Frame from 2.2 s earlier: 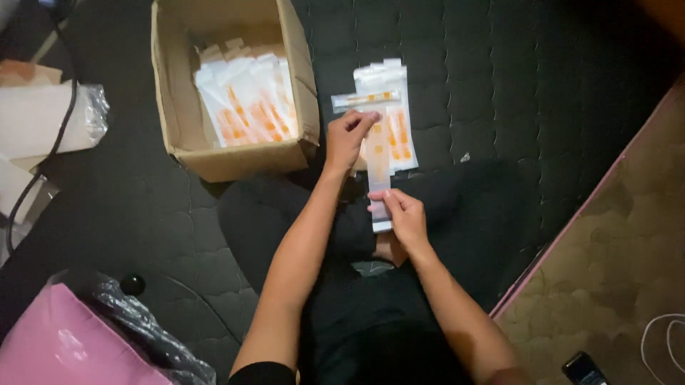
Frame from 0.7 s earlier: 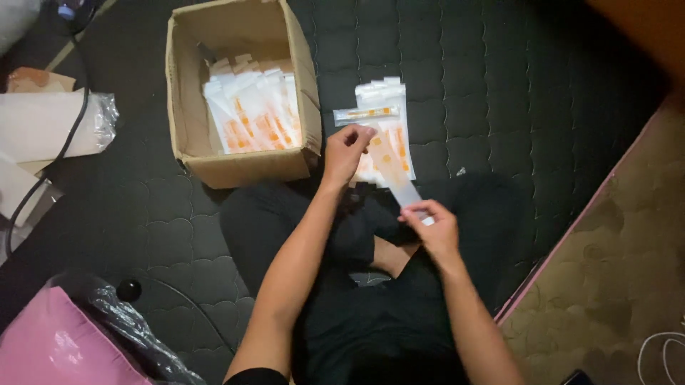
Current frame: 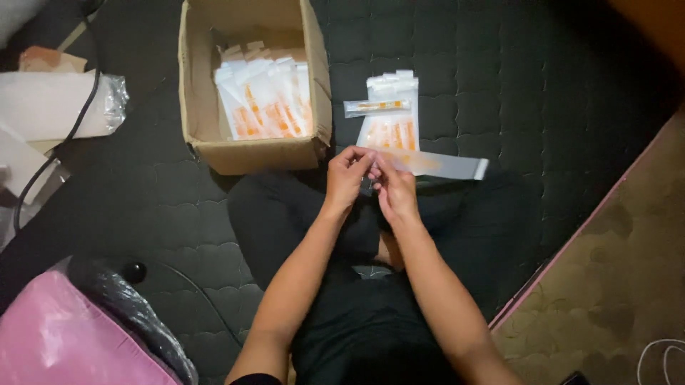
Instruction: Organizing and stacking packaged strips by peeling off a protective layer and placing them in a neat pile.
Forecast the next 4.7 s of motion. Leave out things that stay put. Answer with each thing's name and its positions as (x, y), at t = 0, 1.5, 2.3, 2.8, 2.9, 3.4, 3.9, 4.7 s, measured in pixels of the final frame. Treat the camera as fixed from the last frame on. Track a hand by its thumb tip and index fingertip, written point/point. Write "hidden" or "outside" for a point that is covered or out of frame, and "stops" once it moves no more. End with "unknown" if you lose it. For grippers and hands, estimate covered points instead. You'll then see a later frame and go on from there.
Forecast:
translucent plastic sleeve with orange print: (427, 164) (418, 157) (395, 167) (392, 169) (393, 171) (382, 144) (377, 163) (385, 174)
left hand: (372, 155)/(375, 155) (362, 158)/(363, 158) (389, 141)/(386, 142) (384, 124)/(384, 126) (385, 125)/(384, 127) (379, 121)/(379, 124) (393, 133)/(392, 135) (389, 129)/(385, 135)
right hand: (379, 153)/(377, 161) (451, 153)/(455, 159) (392, 162)/(396, 162) (392, 210)/(391, 208) (392, 212)/(391, 211) (392, 221)/(391, 217) (388, 147)/(395, 129) (377, 202)/(381, 205)

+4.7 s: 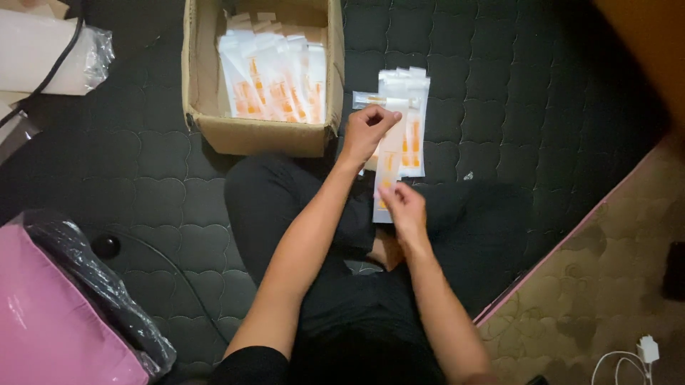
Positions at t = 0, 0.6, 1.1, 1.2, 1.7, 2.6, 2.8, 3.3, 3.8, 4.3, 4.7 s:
translucent plastic sleeve with orange print: (390, 160) (386, 163) (407, 179) (416, 160) (396, 153) (386, 174) (385, 174) (426, 156) (422, 157) (415, 144) (414, 145)
left hand: (399, 116)/(394, 121) (397, 117)/(391, 122) (406, 156)/(395, 154) (408, 145)/(401, 131) (408, 125)/(406, 130) (403, 121)/(398, 126) (402, 120)/(398, 126) (376, 130)/(373, 130) (374, 143)/(374, 143) (359, 135)/(360, 136) (357, 135)/(356, 137)
right hand: (379, 188)/(381, 191) (383, 213)/(378, 213) (408, 187)/(408, 193) (426, 159)/(422, 167) (406, 143)/(397, 141) (384, 217)/(376, 217) (383, 217)/(375, 216) (461, 178)/(491, 167) (385, 144)/(387, 147) (454, 145)/(455, 148) (452, 146)/(453, 147)

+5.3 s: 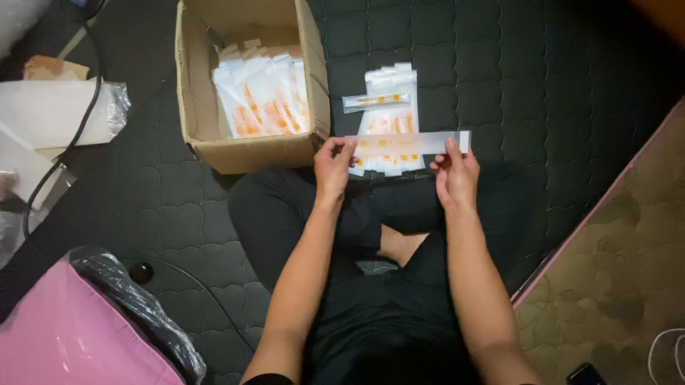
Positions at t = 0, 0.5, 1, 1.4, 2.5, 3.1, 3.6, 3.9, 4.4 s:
translucent plastic sleeve with orange print: (410, 144) (424, 167) (403, 169) (391, 154) (386, 163) (381, 157) (406, 142) (426, 124) (399, 114)
narrow clear packet with orange item: (376, 102) (376, 102) (376, 102) (376, 102) (376, 102) (376, 102) (376, 102) (372, 93) (371, 87)
left hand: (353, 142)/(353, 144) (386, 189)/(387, 176) (398, 125)/(401, 137) (396, 100)/(399, 118) (383, 110)/(389, 120) (379, 105)/(383, 113) (360, 112)/(360, 106) (367, 110)/(362, 101) (370, 101)/(367, 90)
right hand: (450, 140)/(452, 142) (459, 133)/(448, 138) (407, 136)/(395, 138) (395, 153)/(383, 153) (390, 213)/(387, 215) (386, 158)/(384, 153) (410, 145)/(415, 132) (430, 125)/(434, 121) (391, 121)/(395, 120)

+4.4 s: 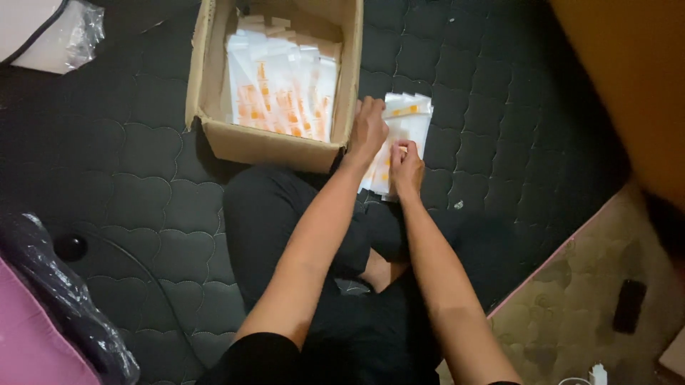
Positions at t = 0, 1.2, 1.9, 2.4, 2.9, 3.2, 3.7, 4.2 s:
translucent plastic sleeve with orange print: hidden hidden hidden (306, 92) (279, 33) (346, 147) (404, 153) (408, 143)
narrow clear packet with orange item: (397, 112) (386, 124) (378, 116) stops
left hand: (381, 121)/(383, 111) (399, 136)/(392, 103) (264, 32)/(270, 31) (268, 22)/(283, 7) (281, 51)/(283, 52) (340, 144)/(338, 143) (360, 143)/(353, 141) (365, 137)/(364, 137)
right hand: (396, 146)/(398, 145) (392, 154)/(397, 155) (289, 68)/(296, 59) (297, 62)/(295, 63) (294, 57)/(298, 61) (363, 159)/(364, 160) (454, 166)/(452, 164) (457, 155)/(456, 152)

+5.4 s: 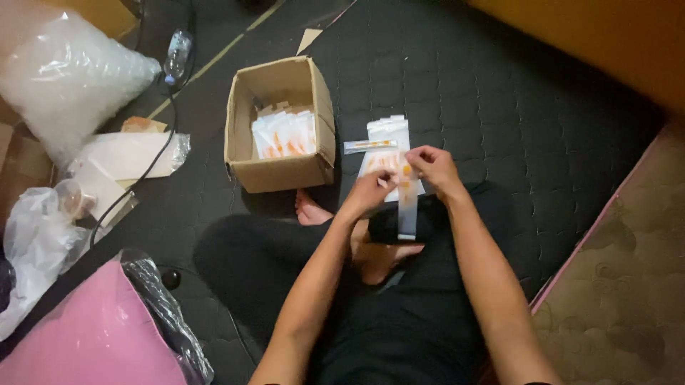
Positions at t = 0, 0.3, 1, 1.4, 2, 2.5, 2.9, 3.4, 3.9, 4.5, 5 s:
translucent plastic sleeve with orange print: (408, 195) (399, 188) (394, 196) (391, 171) (380, 189) (381, 188) (389, 177) (397, 172) (392, 168) (392, 169) (389, 181)
left hand: (395, 185)/(393, 177) (398, 147)/(396, 150) (409, 133)/(408, 134) (391, 111)/(393, 113) (376, 145)/(376, 148) (378, 145)/(377, 146) (363, 142)/(363, 141) (369, 177)/(368, 178) (348, 175)/(349, 177) (348, 175)/(349, 176) (352, 191)/(352, 191)
right hand: (407, 157)/(408, 155) (403, 161)/(405, 156) (401, 166)/(402, 170) (382, 183)/(386, 180) (377, 222)/(378, 218) (376, 219)/(378, 217) (409, 199)/(411, 198) (374, 172)/(379, 176) (414, 164)/(418, 169) (415, 166)/(418, 171) (408, 173)/(413, 178)

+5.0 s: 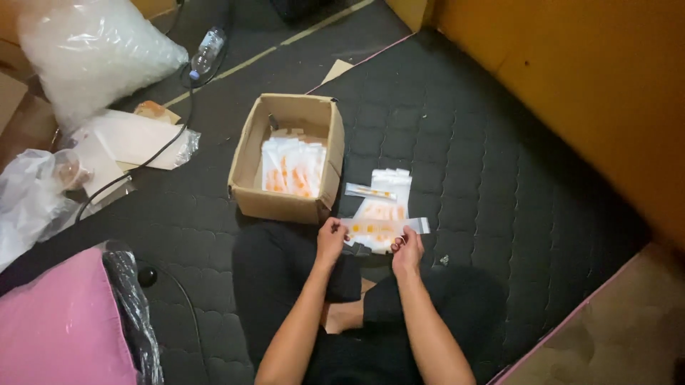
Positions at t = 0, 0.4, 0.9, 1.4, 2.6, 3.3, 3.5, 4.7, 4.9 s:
translucent plastic sleeve with orange print: (384, 227) (395, 235) (364, 240) (370, 242) (357, 238) (352, 236) (356, 242) (362, 249) (363, 245)
left hand: (346, 228)/(346, 228) (347, 245)/(347, 244) (341, 282)/(339, 280) (353, 285)/(348, 283) (363, 198)/(363, 204) (359, 205)/(361, 206) (365, 224)/(363, 224) (363, 222)/(368, 228) (363, 215)/(362, 227)
right hand: (405, 224)/(408, 230) (418, 229)/(420, 232) (376, 217)/(373, 217) (379, 218)/(375, 218) (354, 280)/(347, 284) (349, 281)/(341, 284) (347, 279)/(345, 271) (376, 235)/(363, 232) (375, 237)/(359, 238)

